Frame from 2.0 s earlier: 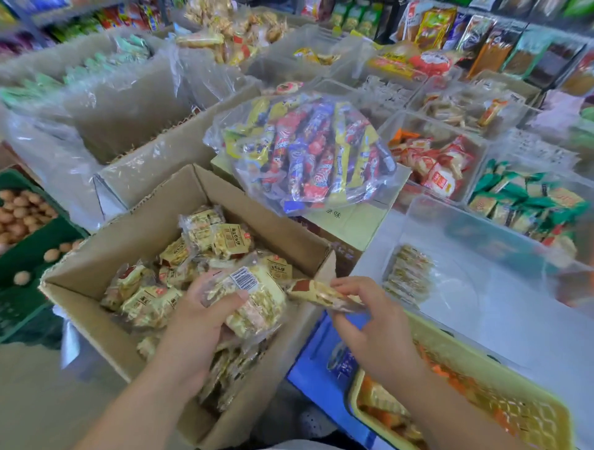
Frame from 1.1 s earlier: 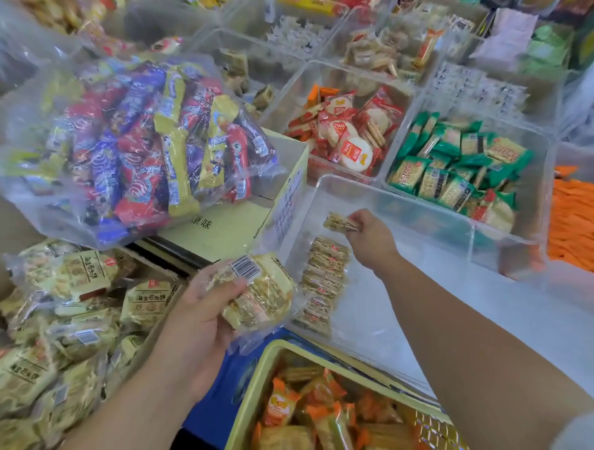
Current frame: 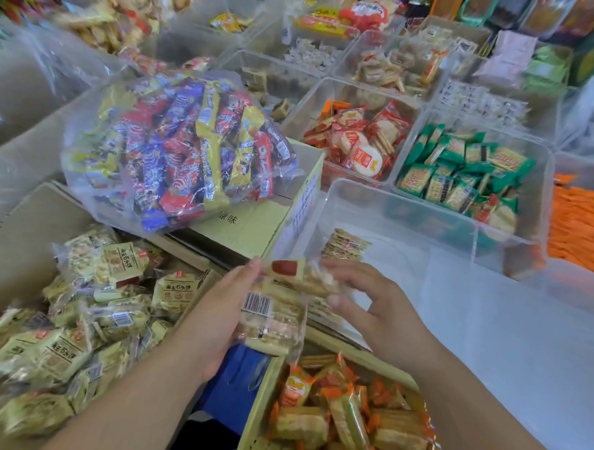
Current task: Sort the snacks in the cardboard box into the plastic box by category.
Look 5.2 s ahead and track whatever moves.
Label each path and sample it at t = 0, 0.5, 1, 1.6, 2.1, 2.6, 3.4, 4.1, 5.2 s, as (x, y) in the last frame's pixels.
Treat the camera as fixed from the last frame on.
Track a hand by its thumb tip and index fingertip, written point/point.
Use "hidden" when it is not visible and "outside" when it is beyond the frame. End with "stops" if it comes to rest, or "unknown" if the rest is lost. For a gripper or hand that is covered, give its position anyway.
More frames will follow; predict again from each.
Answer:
beige cracker packet: (299, 276) (322, 303) (319, 267) (342, 229) stops
beige cracker packet: (271, 317) (286, 332) (302, 306) (272, 273) (304, 261) (341, 293) (345, 219) (348, 218) hidden
left hand: (264, 260)/(281, 273) (300, 292)/(300, 280) (302, 251)/(301, 256) (254, 251)/(260, 243) (294, 266)/(305, 258) (332, 285)/(341, 277) (315, 306)/(292, 245) (306, 299)/(291, 249) (130, 339)/(119, 294)
right hand: (327, 296)/(317, 278) (339, 285)/(344, 266) (326, 287)/(322, 261) (351, 224)/(347, 223) (344, 223)/(333, 215) (336, 298)/(337, 274) (347, 220)/(344, 211) (346, 228)/(362, 209) (116, 382)/(144, 345)

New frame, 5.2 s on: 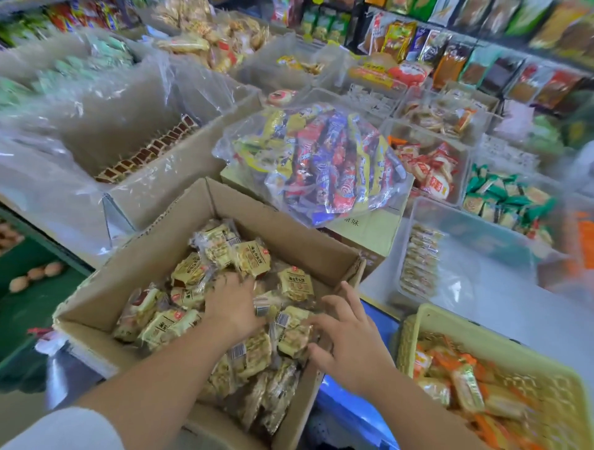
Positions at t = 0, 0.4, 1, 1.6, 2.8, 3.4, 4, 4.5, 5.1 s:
beige cracker packet: hidden hidden (311, 298) (451, 284) (438, 221) (427, 226) (420, 226) (419, 226) (429, 227)
beige cracker packet: hidden hidden (291, 309) (388, 290) (426, 263) (424, 261) (420, 264) (427, 263) (468, 269)
left hand: (269, 319)/(249, 281) (259, 320)/(245, 292) (314, 334)/(273, 270) (366, 276)/(360, 262) (414, 247)/(407, 239) (411, 252)/(408, 242) (407, 255)/(406, 247) (420, 250)/(406, 242) (474, 263)/(432, 232)
right hand: (309, 342)/(307, 318) (308, 344)/(305, 317) (306, 322)/(315, 265) (455, 302)/(463, 291) (450, 230)/(438, 215) (435, 225)/(434, 226) (425, 219)/(436, 238) (427, 221)/(426, 233) (462, 260)/(455, 257)

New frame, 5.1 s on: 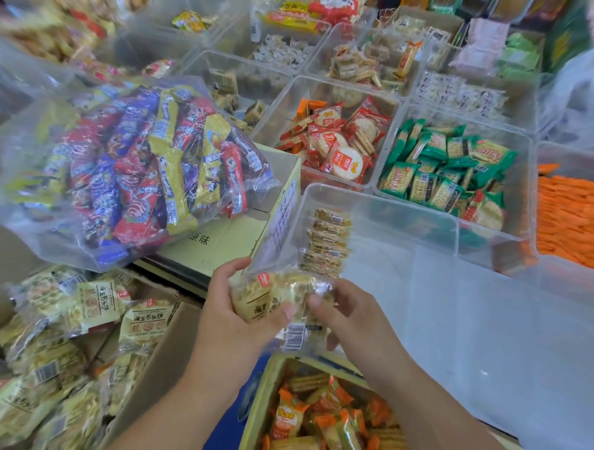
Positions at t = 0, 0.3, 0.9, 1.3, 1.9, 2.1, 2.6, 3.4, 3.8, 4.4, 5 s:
beige cracker packet: (304, 311) (339, 331) (320, 397) (393, 296) (370, 339) (365, 326) (357, 347) (355, 344) stops
beige cracker packet: (260, 295) (241, 348) (238, 429) (226, 414) (245, 374) (249, 365) (251, 361) (358, 338) (368, 325) (345, 333) (260, 411)
left hand: (295, 311)/(255, 259) (253, 313)/(238, 291) (255, 377)/(255, 347) (237, 370)/(240, 345) (247, 347)/(246, 322) (247, 343)/(247, 318) (250, 335)/(249, 317) (360, 366)/(367, 301) (316, 334)/(276, 288) (308, 336)/(265, 289) (21, 430)/(15, 415)
right hand: (308, 293)/(307, 285) (349, 350)/(372, 340) (320, 405)/(318, 371) (388, 317)/(413, 260) (367, 341)/(380, 329) (378, 331)/(376, 320) (367, 350)/(358, 339) (376, 291)/(332, 295) (361, 326)/(369, 310) (340, 332)/(344, 307) outside/(69, 434)

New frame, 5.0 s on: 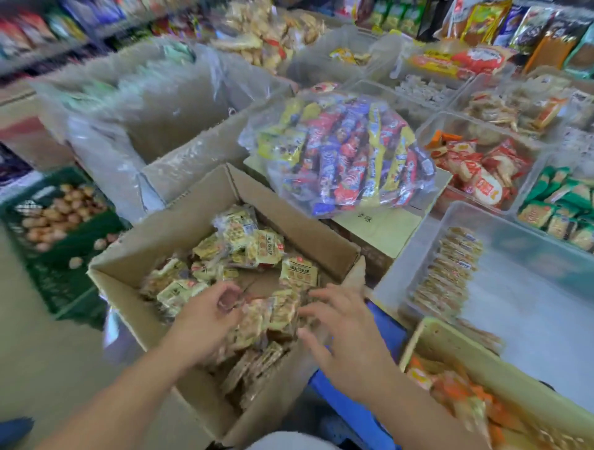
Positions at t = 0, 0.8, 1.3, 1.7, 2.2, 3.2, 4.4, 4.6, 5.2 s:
orange-ended snack packet: hidden hidden hidden (247, 296) (331, 293) (427, 387) stops
beige cracker packet: hidden hidden hidden hidden hidden hidden (397, 312) (475, 324) (558, 304)
beige cracker packet: hidden hidden hidden hidden hidden (214, 294) (339, 324) (406, 343) (446, 321)
left hand: (246, 308)/(245, 297) (254, 339)/(263, 297) (245, 346)/(231, 321) (218, 326)/(237, 288) (241, 332)/(263, 255) (217, 315)/(219, 264) (354, 311)/(334, 294) (422, 333)/(388, 302) (458, 315)/(432, 296)
right hand: (300, 327)/(299, 314) (267, 336)/(276, 334) (272, 333)/(278, 333) (252, 318)/(273, 292) (325, 301)/(322, 297) (249, 307)/(265, 298) (402, 345)/(401, 311) (456, 356)/(458, 322) (542, 321)/(563, 311)

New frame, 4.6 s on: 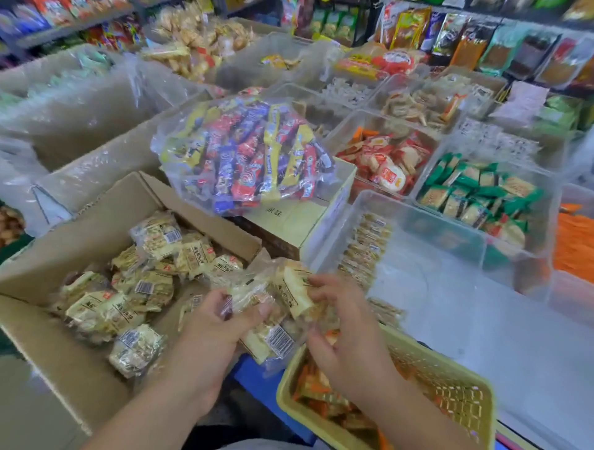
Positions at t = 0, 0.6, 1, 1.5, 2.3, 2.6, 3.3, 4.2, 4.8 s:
beige cracker packet: (302, 292) (420, 270) (394, 286) (392, 297) hidden hidden hidden (387, 295) (387, 295)
beige cracker packet: (263, 320) (326, 296) (324, 290) (322, 288) (332, 283) (346, 278) (350, 283) (422, 258) (383, 284)
beige cracker packet: hidden hidden hidden hidden hidden (337, 288) (339, 296) (335, 277) (331, 277)
left hand: (273, 308)/(253, 285) (330, 290)/(315, 277) (324, 283)/(311, 273) (323, 281)/(310, 272) (323, 278)/(313, 267) (324, 256)/(320, 270) (332, 277)/(333, 277) (311, 268)/(317, 270) (305, 279)/(313, 272)
right hand: (305, 325)/(304, 294) (417, 287)/(430, 277) (397, 310)/(397, 290) (382, 283)/(382, 291) (361, 279)/(356, 244) (354, 300)/(350, 263) (377, 279)/(368, 259) (431, 253)/(436, 264) (375, 281)/(383, 282)

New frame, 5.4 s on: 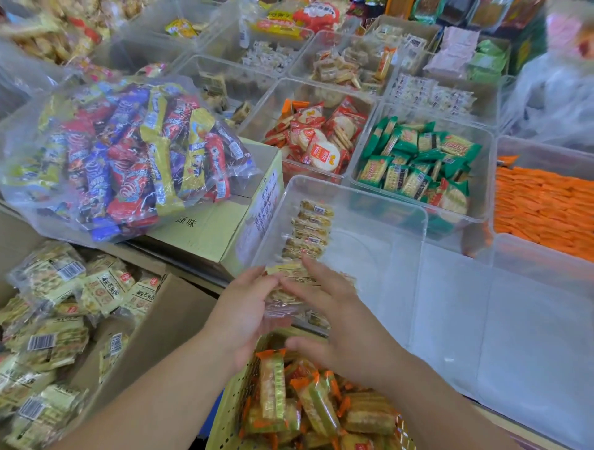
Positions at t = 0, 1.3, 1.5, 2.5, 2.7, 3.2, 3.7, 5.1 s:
beige cracker packet: (288, 286) (314, 262) (336, 271) stops
beige cracker packet: hidden hidden hidden hidden hidden outside (135, 343) (353, 248)
bunch of beige cracker packets: hidden hidden hidden hidden hidden outside hidden (279, 310)
left hand: (276, 273)/(273, 265) (244, 337)/(239, 300) (103, 356)/(103, 359) (47, 361)/(54, 330) (36, 359)/(62, 335) outside (74, 399)/(69, 365) (278, 273)/(271, 252)
right hand: (283, 342)/(281, 276) (298, 263)/(306, 250) (143, 342)/(157, 320) (33, 417)/(73, 404) (31, 416)/(71, 403) outside/(1, 328) (135, 349)/(137, 315) (354, 257)/(354, 240)

